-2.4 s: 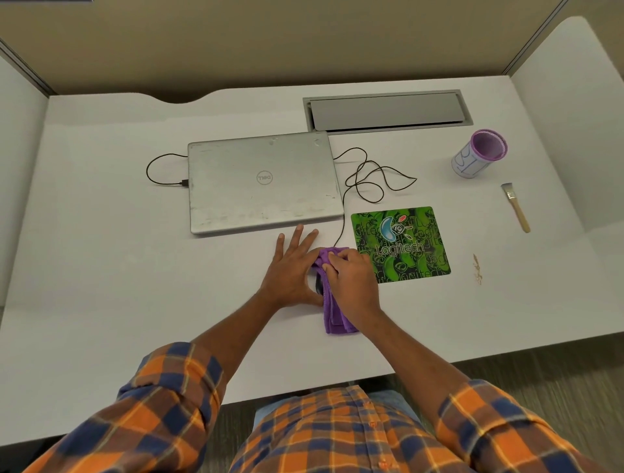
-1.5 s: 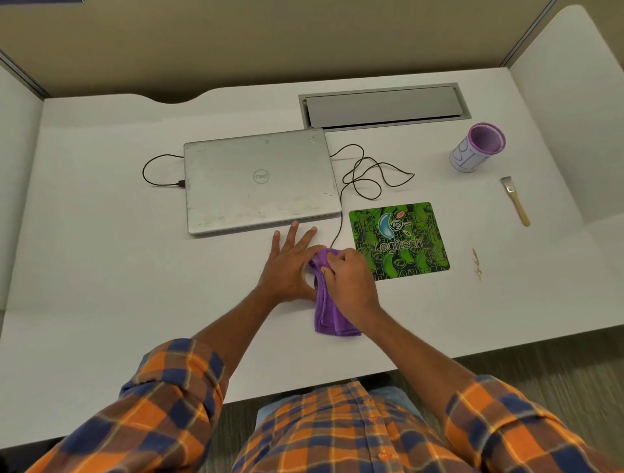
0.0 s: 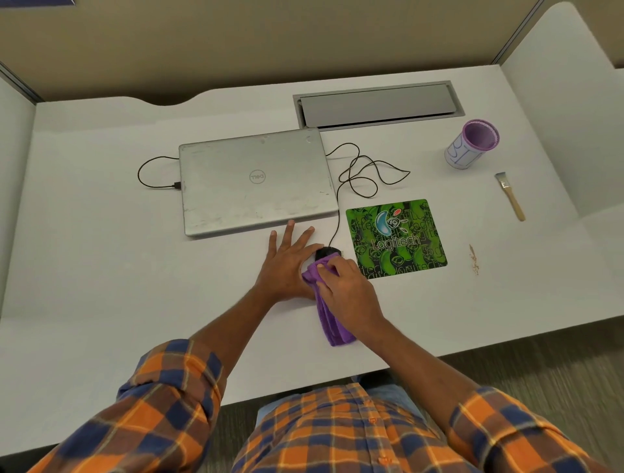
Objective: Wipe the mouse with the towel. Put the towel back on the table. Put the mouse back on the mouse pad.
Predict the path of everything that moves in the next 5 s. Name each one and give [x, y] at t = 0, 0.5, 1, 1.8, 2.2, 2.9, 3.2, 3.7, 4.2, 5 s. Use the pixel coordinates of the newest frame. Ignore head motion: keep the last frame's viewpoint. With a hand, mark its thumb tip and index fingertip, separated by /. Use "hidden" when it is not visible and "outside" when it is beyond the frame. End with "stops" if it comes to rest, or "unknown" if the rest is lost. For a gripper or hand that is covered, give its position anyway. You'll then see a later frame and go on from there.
purple towel: [327, 302] [330, 293] [325, 308] [339, 311] [355, 299] [487, 235] [510, 225] [503, 224] stops
left hand: [327, 297]/[320, 242] [328, 296]/[320, 243] [319, 288]/[306, 237] [327, 276]/[311, 274] [333, 273]/[324, 271] [485, 195]/[471, 193] [509, 187]/[493, 186] [503, 189]/[489, 189] [499, 187]/[482, 181] [367, 219]/[370, 223]
right hand: [326, 284]/[328, 270] [334, 272]/[338, 258] [322, 294]/[329, 275] [346, 327]/[367, 318] [377, 310]/[386, 306] [518, 248]/[524, 245] [539, 237]/[544, 236] [526, 235]/[532, 236] [528, 237]/[539, 236] [403, 245]/[404, 240]

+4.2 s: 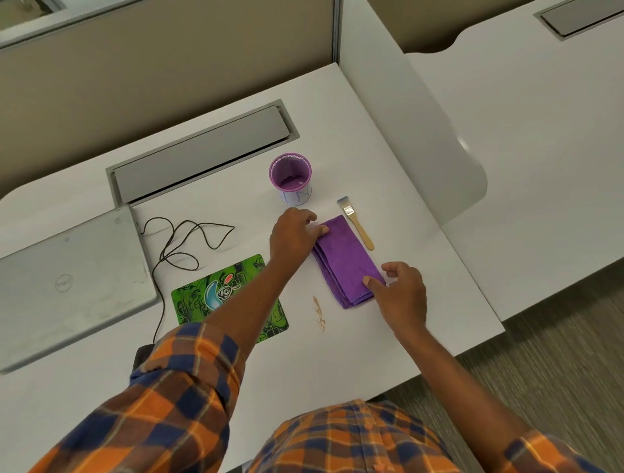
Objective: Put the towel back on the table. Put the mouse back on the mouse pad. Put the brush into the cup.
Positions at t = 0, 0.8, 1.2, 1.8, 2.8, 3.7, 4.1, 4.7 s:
black wired mouse: [142, 356] [142, 356] [142, 356] [132, 382] [188, 337] [183, 338] [190, 323] [206, 292]
left hand: [325, 226]/[313, 219] [136, 332]/[145, 332] [111, 380]/[118, 372] [118, 384]/[127, 376] [197, 327]/[203, 316] [198, 324]/[203, 311] [245, 272]/[250, 262] [338, 205]/[340, 203]
right hand: [366, 276]/[383, 269] [186, 349]/[193, 339] [154, 386]/[169, 376] [142, 390]/[135, 384] [215, 325]/[211, 315] [233, 317]/[236, 296] [282, 263]/[286, 250] [360, 210]/[356, 206]

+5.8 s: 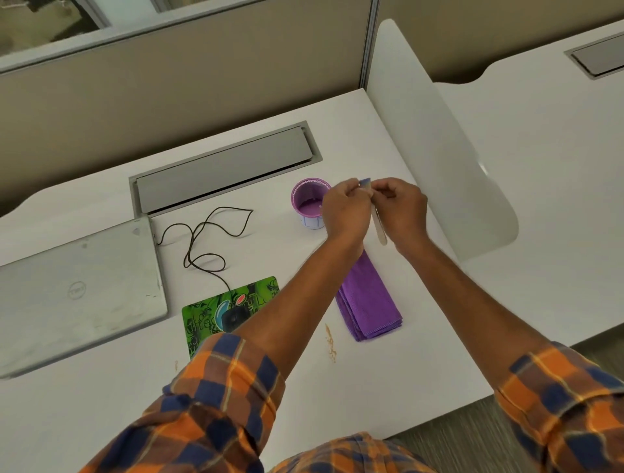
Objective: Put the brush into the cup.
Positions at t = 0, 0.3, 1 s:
wooden-handled brush: [375, 212] [343, 181] [307, 191]
left hand: [363, 197]/[368, 191] [324, 157]/[320, 149] [294, 174]/[296, 173]
right hand: [372, 191]/[370, 190] [339, 160]/[339, 155] [305, 175]/[313, 173]

